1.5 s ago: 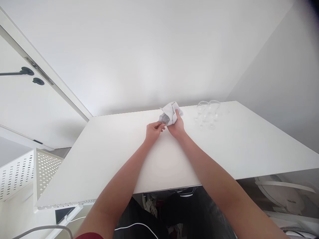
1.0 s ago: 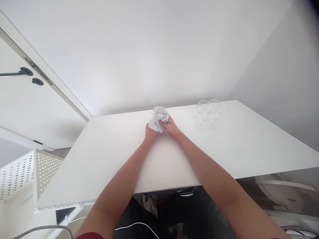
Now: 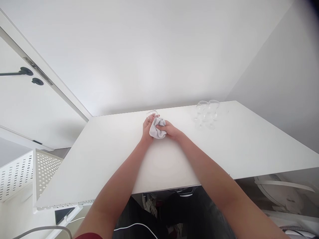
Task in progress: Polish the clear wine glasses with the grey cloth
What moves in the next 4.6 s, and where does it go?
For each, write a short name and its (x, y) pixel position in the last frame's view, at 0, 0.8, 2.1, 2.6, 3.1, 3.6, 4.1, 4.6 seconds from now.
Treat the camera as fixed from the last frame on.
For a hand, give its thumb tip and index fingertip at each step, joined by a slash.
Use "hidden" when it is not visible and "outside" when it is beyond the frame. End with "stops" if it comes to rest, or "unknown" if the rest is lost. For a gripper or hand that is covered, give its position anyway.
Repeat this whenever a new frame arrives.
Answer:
grey cloth: (158, 129) (160, 123) (166, 118) (165, 116) (168, 117) stops
left hand: (153, 116)/(156, 115) (154, 116)/(155, 115) (159, 120)/(149, 114) (159, 120)/(149, 114) (161, 122)/(151, 114) stops
right hand: (156, 126)/(154, 125) (158, 118)/(158, 123) (163, 118)/(166, 116) (167, 114)/(165, 114) (164, 117)/(167, 115) (167, 117)/(169, 115) (164, 118)/(164, 115) (165, 118)/(167, 115)

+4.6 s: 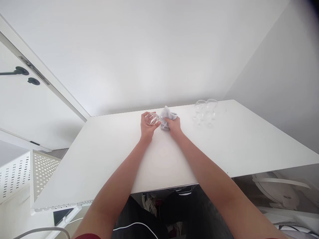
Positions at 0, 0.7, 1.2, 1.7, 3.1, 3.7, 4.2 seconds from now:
grey cloth: (167, 117) (169, 117) (167, 118) (161, 121) (155, 130) (167, 126) (181, 129)
clear wine glass: (153, 119) (153, 119) (153, 119) (151, 118) (151, 117) (171, 111) (187, 114)
left hand: (162, 123)/(151, 114) (161, 122)/(151, 114) (161, 122)/(151, 114) (158, 120)/(150, 113) (157, 119)/(150, 112) (149, 117)/(148, 116) (151, 118)/(151, 119)
right hand: (164, 118)/(166, 114) (164, 117)/(168, 115) (163, 118)/(166, 115) (156, 123)/(155, 117) (156, 134)/(151, 131) (167, 127)/(167, 124) (182, 131)/(181, 127)

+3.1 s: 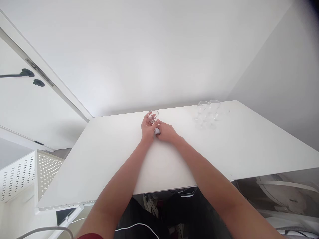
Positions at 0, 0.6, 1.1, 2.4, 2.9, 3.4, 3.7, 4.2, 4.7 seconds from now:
grey cloth: (157, 131) (169, 126) (183, 130) (172, 140) (171, 140) (172, 140) (172, 140) (175, 136) (175, 135)
clear wine glass: (154, 118) (173, 112) (189, 114) (192, 114) stops
left hand: (159, 120)/(152, 112) (151, 117)/(150, 117) (153, 119)/(153, 120) (174, 144)/(159, 143) (174, 145)/(160, 144) (174, 145)/(160, 143) (175, 143)/(160, 142) (176, 139)/(176, 136) (176, 139)/(177, 127)
right hand: (158, 134)/(153, 131) (169, 128)/(169, 125) (184, 132)/(183, 128) (172, 143)/(175, 143) (172, 143)/(175, 142) (172, 143)/(175, 142) (173, 143)/(175, 142) (173, 138)/(179, 139) (177, 134)/(171, 126)

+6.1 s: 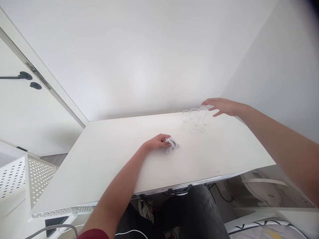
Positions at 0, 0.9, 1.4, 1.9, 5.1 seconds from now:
clear wine glass: (185, 119) (185, 119) (185, 119) (187, 120) (113, 127)
clear wine glass: (194, 118) (194, 118) (192, 118) (192, 118) (123, 125)
clear wine glass: (202, 117) (202, 117) (200, 119) (198, 120) (127, 130)
right hand: (203, 103)/(201, 106) (197, 116)/(193, 115) (201, 120)/(188, 117) (197, 123)/(192, 121) (130, 118)/(124, 114)

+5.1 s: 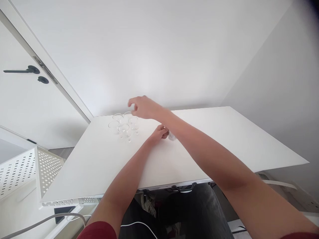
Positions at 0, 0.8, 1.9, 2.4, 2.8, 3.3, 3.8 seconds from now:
grey cloth: hidden (172, 128) (176, 132) (155, 143) (161, 132) (173, 125) (172, 121)
clear wine glass: (133, 126) (133, 126) (133, 126) (133, 126) (150, 119) (163, 120) (168, 121)
right hand: (136, 114)/(130, 109) (177, 125)/(175, 126) (178, 128)/(179, 129) (148, 130)/(136, 121) (159, 119)/(158, 120) (174, 117)/(175, 113) (175, 115)/(176, 118)

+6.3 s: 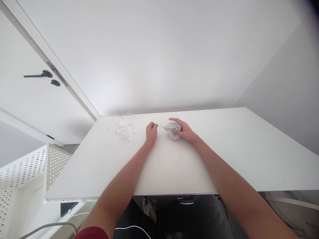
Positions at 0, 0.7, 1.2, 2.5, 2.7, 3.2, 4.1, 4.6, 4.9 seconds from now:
grey cloth: (173, 129) (176, 128) (173, 130) (180, 120) (183, 119) (186, 120) (177, 124) (174, 130) (173, 128)
clear wine glass: (169, 127) (172, 125) (169, 127) (173, 121) (175, 120) (173, 120) (170, 118) (168, 116) (166, 116)
left hand: (158, 124)/(154, 129) (160, 125)/(156, 129) (159, 125)/(155, 129) (163, 124)/(159, 130) (165, 125)/(162, 131) (167, 127)/(167, 131) (166, 125)/(167, 129) (164, 125)/(166, 129) (163, 124)/(165, 128)
right hand: (173, 132)/(169, 120) (175, 131)/(171, 121) (175, 135)/(168, 121) (178, 124)/(179, 113) (180, 121)/(182, 114) (186, 120)/(188, 110) (182, 129)/(182, 122) (179, 131)/(174, 121) (177, 129)/(173, 122)

